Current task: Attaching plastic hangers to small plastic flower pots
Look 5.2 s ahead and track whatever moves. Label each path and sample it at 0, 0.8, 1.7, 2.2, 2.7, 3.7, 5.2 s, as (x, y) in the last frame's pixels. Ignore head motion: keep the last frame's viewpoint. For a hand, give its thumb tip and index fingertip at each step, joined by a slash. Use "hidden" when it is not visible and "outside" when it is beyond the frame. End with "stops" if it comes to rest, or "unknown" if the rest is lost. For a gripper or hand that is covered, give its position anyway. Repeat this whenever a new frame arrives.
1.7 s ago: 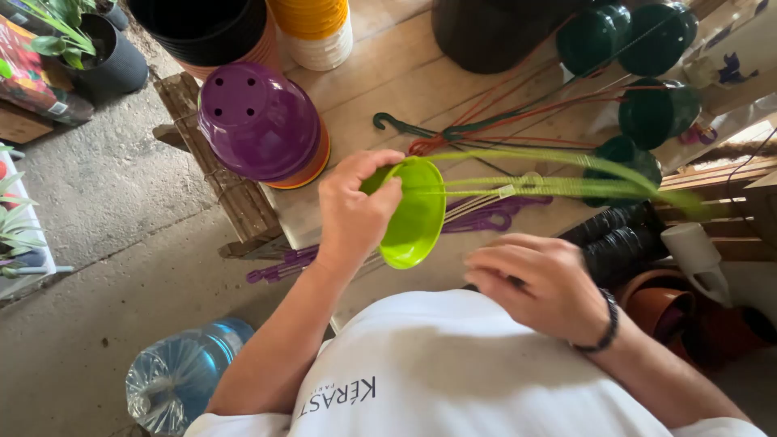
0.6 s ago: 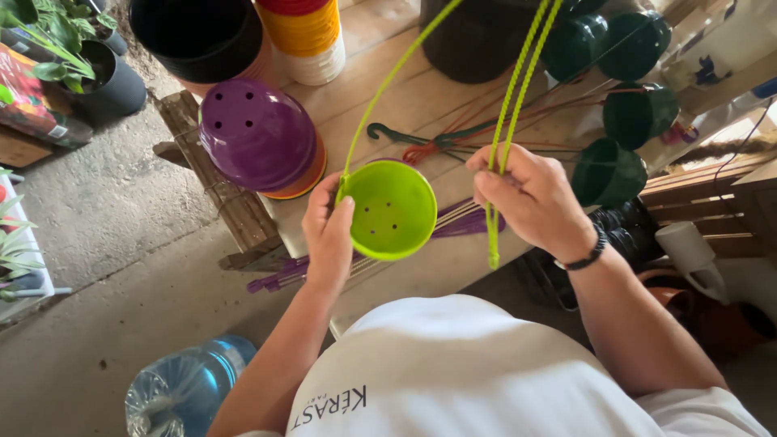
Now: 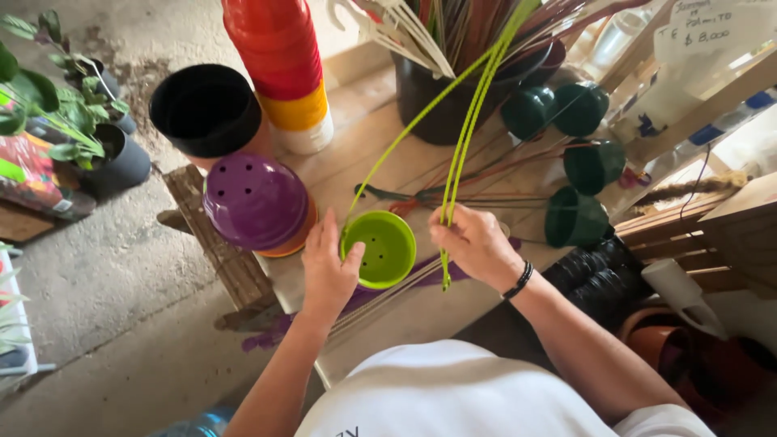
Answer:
small lime green flower pot: (380, 249) (369, 262) stops
lime green three-strand plastic hanger: (464, 115) (453, 94) (372, 90) (342, 131) (380, 90) (430, 75) (317, 70)
left hand: (360, 244)/(330, 211) (416, 226)/(417, 220) (326, 214)/(332, 216) (336, 240)/(330, 235) (298, 215)/(293, 221) (301, 209)/(300, 211) (322, 226)/(313, 233)
right hand: (435, 231)/(433, 227) (413, 258)/(421, 254) (391, 281)/(400, 282) (368, 230)/(365, 200) (319, 193)/(311, 186) (337, 208)/(338, 197) (395, 251)/(391, 249)

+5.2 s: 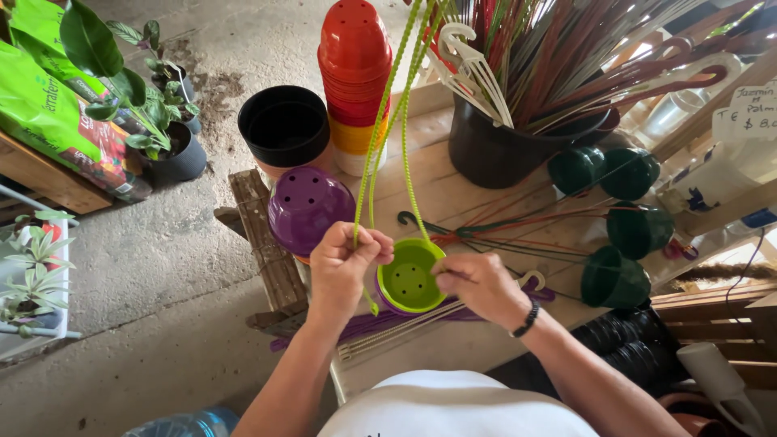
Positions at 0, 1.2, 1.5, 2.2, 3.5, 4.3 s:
small lime green flower pot: (412, 276) (405, 281) (407, 278) (420, 277) (407, 268) (395, 280)
lime green three-strand plastic hanger: (398, 103) (413, 164) (520, 258) (559, 266) (522, 238) (455, 186)
left hand: (379, 240)/(370, 245) (378, 262)/(381, 256) (383, 255)/(379, 246) (400, 265)/(420, 239) (378, 249)/(392, 231) (365, 252)/(381, 236)
right hand: (438, 276)/(433, 274) (371, 262)/(371, 253) (392, 244)/(392, 235) (431, 229)/(425, 230) (476, 256)/(458, 240) (443, 264)/(442, 266)

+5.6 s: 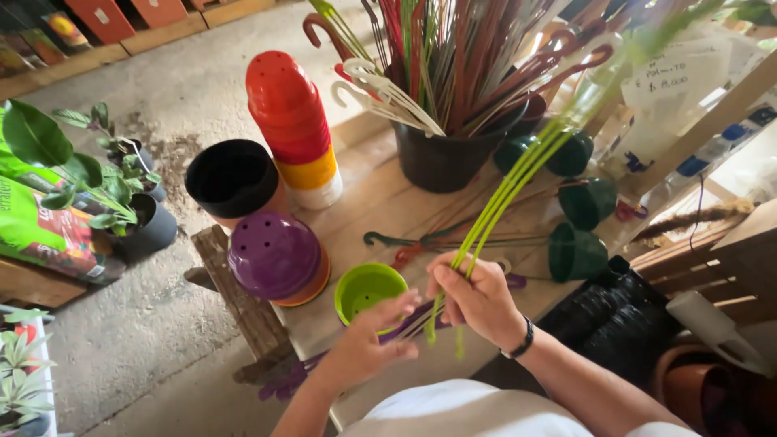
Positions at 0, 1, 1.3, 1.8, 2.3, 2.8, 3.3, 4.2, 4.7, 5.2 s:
lime green three-strand plastic hanger: (522, 170) (411, 179) (391, 181) (392, 198) (383, 203) (355, 201) (489, 201) (525, 262) (528, 275) (508, 287)
left hand: (421, 351)/(417, 290) (428, 279)/(416, 271) (416, 272)/(421, 248) (409, 279)/(408, 272) (399, 290)/(398, 286) (374, 290)/(375, 285) (433, 298)/(437, 278) (359, 282)/(355, 264) (346, 273)/(351, 262) (351, 283)/(359, 268)
right hand: (440, 268)/(430, 274) (443, 307)/(433, 303) (452, 287)/(453, 286) (450, 283)/(451, 281) (444, 301)/(439, 283) (445, 280)/(444, 276) (429, 263)/(428, 261) (419, 285)/(426, 281) (427, 279)/(436, 273) (402, 286)/(414, 282)

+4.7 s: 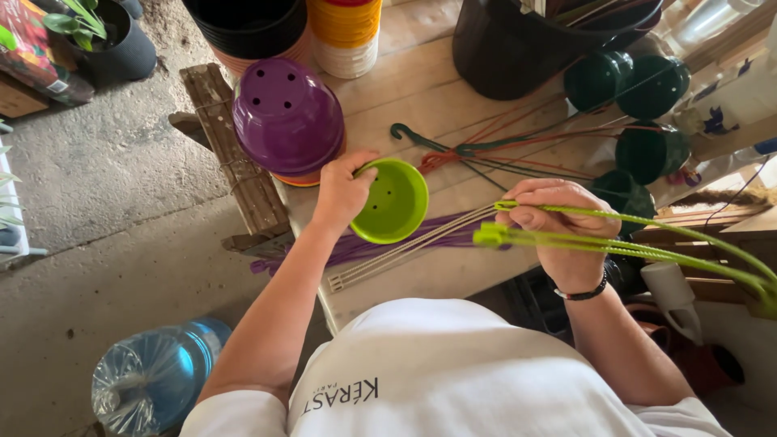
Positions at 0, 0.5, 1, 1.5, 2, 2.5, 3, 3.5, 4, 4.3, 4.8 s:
small lime green flower pot: (390, 200) (413, 216) (438, 236) (451, 248) (451, 255) (458, 244) (460, 244) (463, 265) (469, 243) (460, 263) (456, 285)
lime green three-strand plastic hanger: (649, 240) (622, 250) (619, 278) (599, 324) (584, 332) (591, 339) (589, 339) (579, 338) (596, 331) (596, 333) (594, 338)
left hand: (372, 169)/(381, 158) (388, 186)/(404, 170) (414, 203)/(446, 188) (437, 202)/(459, 202) (441, 214)/(451, 214) (448, 214)/(454, 221) (448, 214)/(457, 223) (448, 229)/(458, 233) (450, 210)/(477, 214) (444, 227)/(471, 209) (436, 270)/(448, 225)
right hand: (501, 209)/(511, 204) (470, 210)/(486, 209) (473, 226)/(487, 219) (471, 234)/(475, 229) (478, 248)/(473, 239) (482, 250)/(482, 248) (485, 255)/(481, 248) (473, 235)/(472, 236) (496, 250)/(495, 241) (492, 251)/(486, 235) (483, 255)/(484, 256)

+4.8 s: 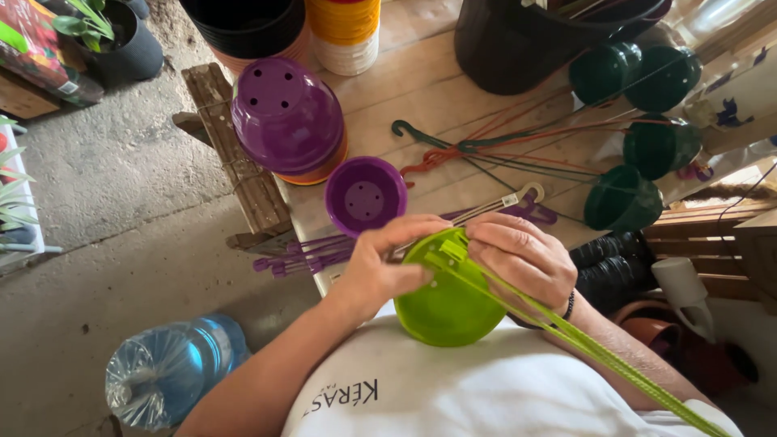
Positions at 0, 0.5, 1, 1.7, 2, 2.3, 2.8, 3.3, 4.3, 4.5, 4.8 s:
small lime green flower pot: (449, 289) (442, 229) (446, 226) (449, 252) (447, 247) (448, 245) (451, 246) (448, 250) (446, 262) stops
lime green three-strand plastic hanger: (589, 344) (590, 341) (592, 335) (593, 337) (595, 337) (595, 340) (600, 343) (606, 329) (613, 312) (605, 305) (623, 279)
left hand: (432, 271)/(445, 226) (423, 233)/(466, 192) (424, 231)/(470, 197) (429, 251)/(476, 196) (431, 243)/(476, 203) (433, 241)/(472, 208) (437, 241)/(475, 208) (432, 240)/(468, 208) (424, 245)/(460, 205) stops
right hand: (477, 257)/(478, 258) (485, 239)/(483, 244) (485, 227)/(491, 237) (488, 233)/(492, 249) (491, 230)/(491, 248) (485, 235)/(490, 247) (489, 240)/(487, 235) (495, 238)/(492, 236) (479, 224)/(482, 228) (485, 213)/(483, 219) (475, 213)/(485, 219)

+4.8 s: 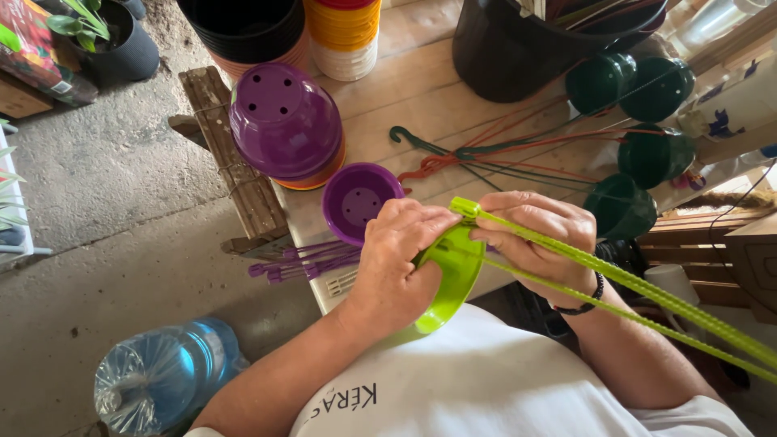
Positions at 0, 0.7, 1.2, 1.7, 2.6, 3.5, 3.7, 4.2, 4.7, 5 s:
small lime green flower pot: (447, 273) (446, 273) (445, 275) (426, 251) (386, 212) (376, 212) stops
lime green three-strand plastic hanger: (625, 291) (619, 313) (621, 297) (607, 272) (530, 88) (507, 27) (513, 47) (361, 81) (375, 104) (377, 105)
left hand: (425, 254)/(463, 219) (422, 255)/(457, 227) (422, 258)/(453, 226) (399, 230)/(422, 194) (362, 204)/(332, 146) (375, 202)/(369, 170) (371, 210)/(379, 203) (344, 220)/(351, 217) (349, 215)/(360, 208) (352, 216)/(362, 207)
right hand: (477, 223)/(487, 229) (468, 229)/(472, 228) (462, 229)/(470, 232) (460, 219)/(463, 200) (442, 127)/(432, 149) (393, 171)/(389, 177) (407, 183)/(405, 185) (426, 218)/(428, 206) (439, 199)/(435, 194) (438, 199)/(433, 194)

